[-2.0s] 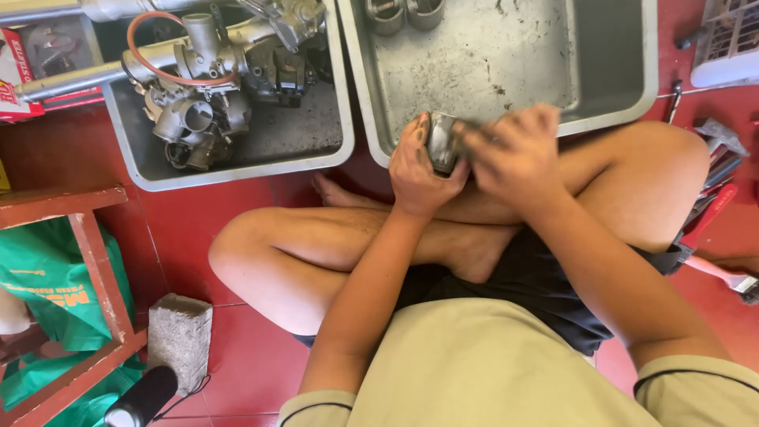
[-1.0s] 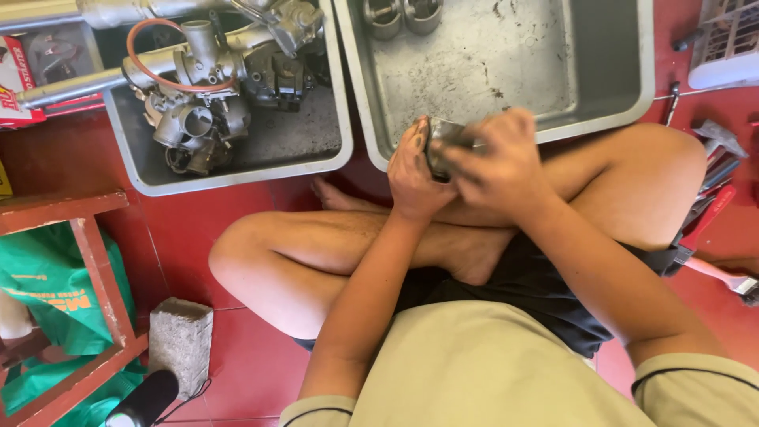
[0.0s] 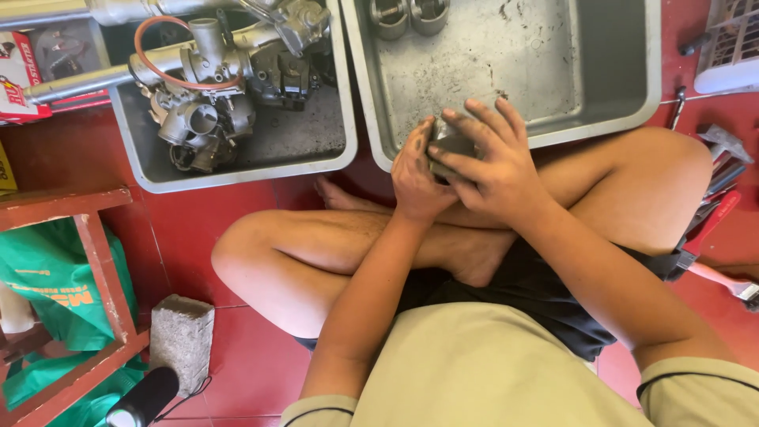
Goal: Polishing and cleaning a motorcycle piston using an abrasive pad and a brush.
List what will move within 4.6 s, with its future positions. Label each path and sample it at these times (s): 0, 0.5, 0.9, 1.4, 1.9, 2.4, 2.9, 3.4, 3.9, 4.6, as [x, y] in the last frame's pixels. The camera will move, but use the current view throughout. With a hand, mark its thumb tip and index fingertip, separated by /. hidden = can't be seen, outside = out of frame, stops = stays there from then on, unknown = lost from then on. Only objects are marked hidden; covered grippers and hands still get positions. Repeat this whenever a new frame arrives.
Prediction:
metal motorcycle piston: [448, 148] [447, 148] [449, 150] [446, 148] [449, 149] [411, 158] [424, 161] [434, 168] [434, 168] [430, 176]
dark abrasive pad: [453, 151] [454, 148] [503, 140] [481, 133] [474, 149] [522, 116] [464, 182] [447, 197] [444, 184] [443, 194]
left hand: [467, 159]/[421, 128] [463, 155]/[411, 117] [473, 152]/[413, 122] [470, 155]/[413, 122] [463, 155]/[433, 120] [391, 156]/[396, 121] [393, 155]/[425, 130] [410, 158]/[426, 126] [401, 156]/[438, 131] [384, 150]/[442, 132]
right hand: [447, 161]/[436, 146] [442, 160]/[436, 150] [487, 133]/[483, 116] [475, 146]/[466, 127] [470, 180]/[447, 159] [509, 116]/[499, 121] [457, 185]/[462, 173] [451, 204]/[442, 190] [446, 189]/[451, 161] [439, 223]/[431, 186]

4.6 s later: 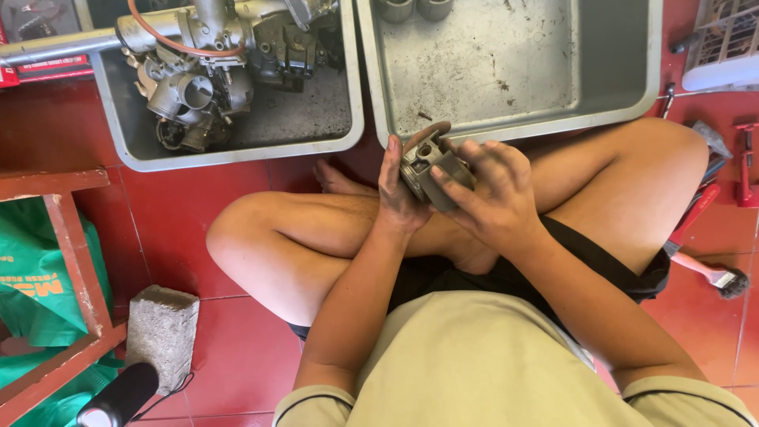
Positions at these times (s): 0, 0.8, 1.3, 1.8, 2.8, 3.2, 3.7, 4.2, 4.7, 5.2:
metal motorcycle piston: [429, 167] [425, 169] [424, 172] [430, 177] [439, 183] stops
dark abrasive pad: [446, 184] [456, 192] [461, 182] [460, 191] [447, 200] [463, 191] [451, 206] [445, 211] [445, 209] [454, 205]
left hand: [385, 139]/[441, 124] [388, 143]/[435, 125] [388, 148]/[422, 123] [399, 151]/[432, 129] [413, 156]/[447, 138] [396, 155]/[438, 140] [446, 193]/[387, 149] [388, 158]/[442, 144] [381, 159]/[441, 145] [445, 197]/[388, 151]
right hand: [441, 212]/[433, 176] [449, 201]/[446, 183] [448, 182]/[453, 180] [443, 179]/[457, 192] [445, 194]/[462, 209] [449, 180]/[471, 196] [435, 202]/[459, 214] [431, 208]/[452, 224] [428, 207]/[451, 223] [438, 199]/[465, 219]

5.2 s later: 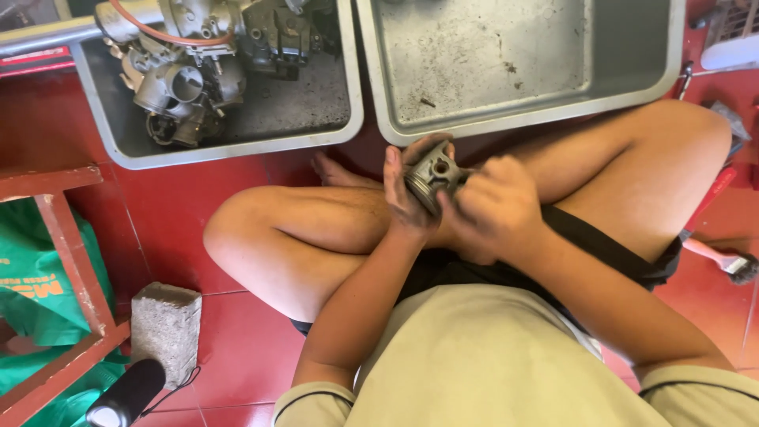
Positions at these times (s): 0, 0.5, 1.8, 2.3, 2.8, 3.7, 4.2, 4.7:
metal motorcycle piston: [434, 177] [430, 179] [436, 185] [437, 179] [443, 165] [439, 181] [441, 181] [441, 188]
dark abrasive pad: [455, 197] [459, 194] [470, 175] [479, 172] [487, 163] [459, 192] [473, 174] [486, 162]
left hand: [446, 188]/[384, 140] [391, 166]/[449, 134] [398, 194]/[448, 149] [440, 217]/[437, 132] [379, 161]/[425, 112] [419, 168]/[438, 150] [431, 164]/[441, 156] [415, 165]/[445, 163]
right hand: [438, 191]/[467, 211] [443, 190]/[475, 207] [452, 169]/[485, 188] [451, 173]/[466, 184] [466, 150]/[476, 159] [442, 202]/[469, 213] [448, 163]/[478, 175] [463, 158]/[490, 163]

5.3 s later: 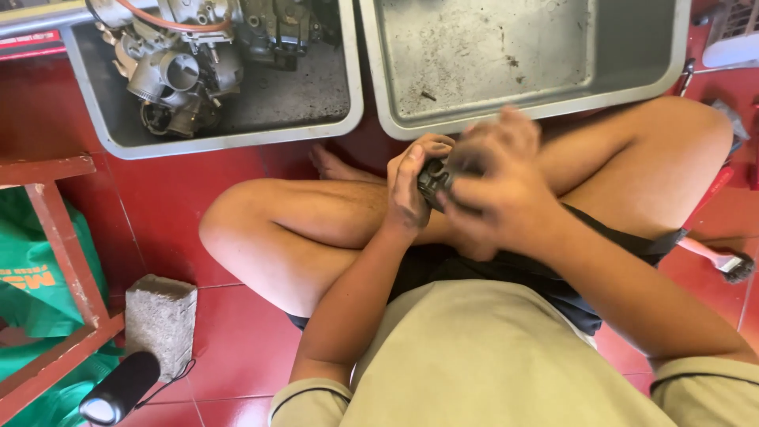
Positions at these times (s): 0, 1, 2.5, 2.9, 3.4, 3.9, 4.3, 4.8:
dark abrasive pad: [458, 190] [456, 188] [460, 203] [488, 167] [499, 156] [495, 170] stops
left hand: [416, 152]/[453, 155] [412, 151]/[449, 159] [401, 132]/[438, 141] [398, 141]/[430, 144] [405, 145]/[446, 158] [405, 152]/[443, 160] [406, 161]/[439, 163] [425, 165]/[446, 166]
right hand: [443, 200]/[455, 196] [444, 202]/[460, 199] [437, 206]/[465, 215] [464, 158]/[497, 172] [475, 145]/[508, 164] [471, 162]/[504, 177] stops

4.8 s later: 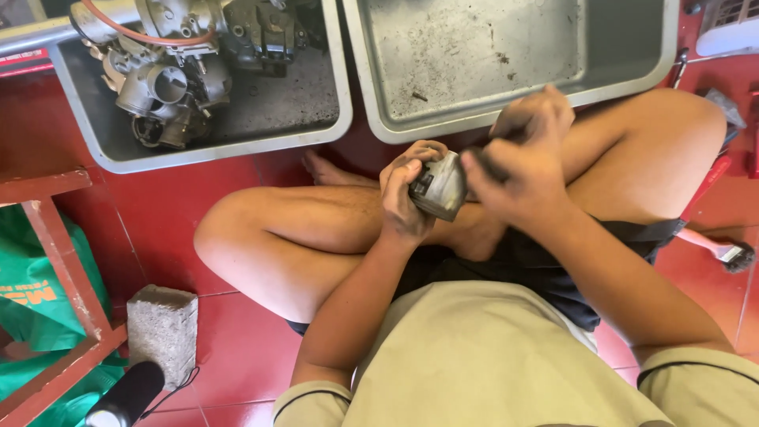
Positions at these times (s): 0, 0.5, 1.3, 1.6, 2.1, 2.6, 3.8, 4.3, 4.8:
dark abrasive pad: [486, 164] [479, 177] [462, 193] [478, 173] [480, 162] [481, 160] [471, 187] [475, 178] [478, 172]
left hand: [419, 162]/[441, 162] [416, 159]/[448, 164] [419, 167]/[451, 163] [412, 166]/[445, 162] [408, 164]/[440, 162] [401, 157]/[437, 159] [393, 152]/[428, 159] [394, 154]/[428, 157] [395, 155]/[426, 147]
right hand: [461, 155]/[499, 168] [455, 167]/[484, 175] [446, 201]/[463, 201] [454, 168]/[481, 170] [460, 157]/[484, 158] [456, 155]/[488, 162] [449, 178]/[482, 190] [453, 161]/[486, 177] [455, 156]/[486, 167]

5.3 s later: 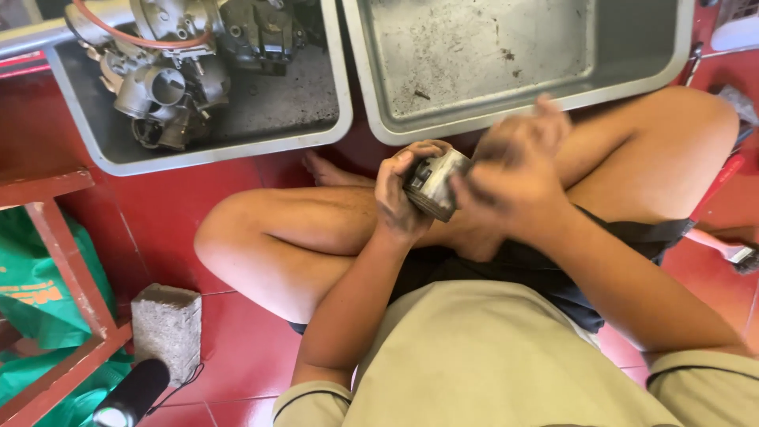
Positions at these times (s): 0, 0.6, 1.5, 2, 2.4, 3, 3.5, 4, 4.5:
metal motorcycle piston: [435, 183] [439, 188] [440, 191] [442, 191] [436, 192] [436, 193] [425, 175] [433, 155] [455, 121]
dark abrasive pad: [474, 185] [471, 191] [484, 155] [482, 154] [459, 199] [548, 120] [586, 107] [512, 103] [486, 103]
left hand: [403, 160]/[433, 155] [411, 158]/[451, 162] [411, 168]/[447, 167] [411, 168]/[448, 168] [417, 172]/[453, 169] [392, 157]/[429, 161] [387, 153]/[433, 136] [392, 136]/[421, 124] [415, 93]/[436, 93]
right hand: [456, 176]/[482, 187] [450, 187]/[476, 187] [465, 148]/[493, 155] [462, 147]/[491, 156] [442, 203]/[464, 211] [522, 110]/[537, 103] [569, 99]/[575, 95] [509, 97]/[499, 102] [469, 115]/[477, 100]

